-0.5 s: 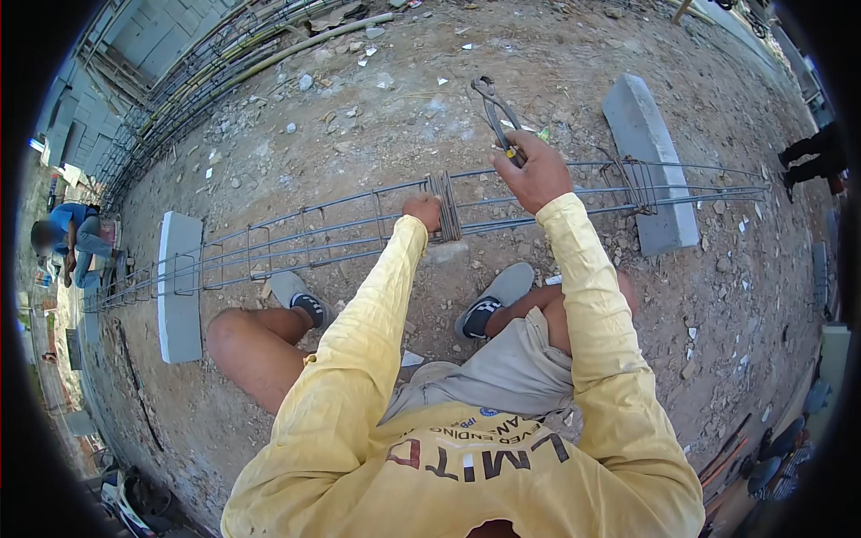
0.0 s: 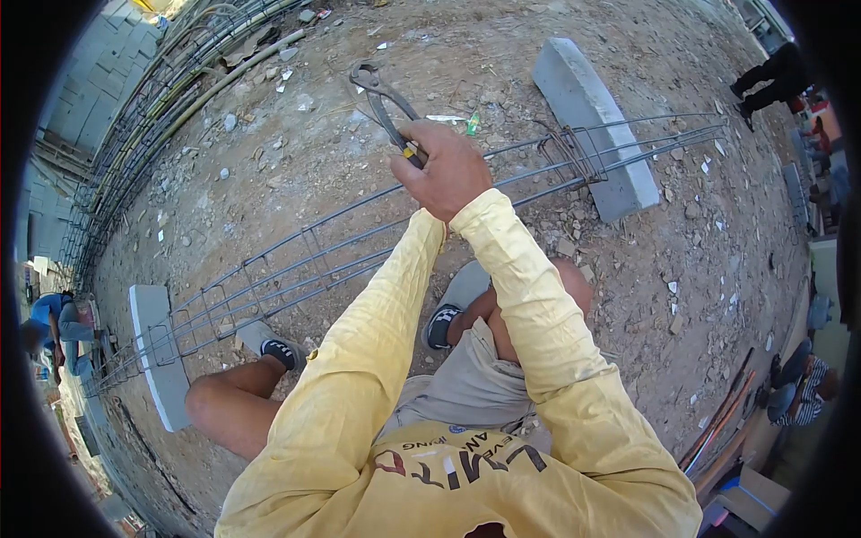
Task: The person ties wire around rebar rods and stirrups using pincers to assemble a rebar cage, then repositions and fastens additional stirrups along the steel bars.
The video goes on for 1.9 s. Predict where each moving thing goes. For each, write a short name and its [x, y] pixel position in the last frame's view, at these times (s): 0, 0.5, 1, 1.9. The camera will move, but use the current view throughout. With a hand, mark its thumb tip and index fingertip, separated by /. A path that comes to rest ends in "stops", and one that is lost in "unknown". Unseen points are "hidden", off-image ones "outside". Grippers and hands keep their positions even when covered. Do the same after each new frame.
steel pincers with yellow grip: [390, 113] [383, 98] [406, 107] [357, 237]
bunch of rusty stirrups: [437, 204] [504, 176] [490, 188] [458, 217]
single steel stirrup: hidden hidden [401, 214] [322, 264]
left hand: [470, 177]/[473, 179] [477, 181]/[478, 185] [403, 209]/[404, 209] [327, 288]/[331, 288]
right hand: [398, 160]/[408, 135] [399, 144]/[405, 119] [412, 155]/[423, 130] [372, 261]/[387, 247]

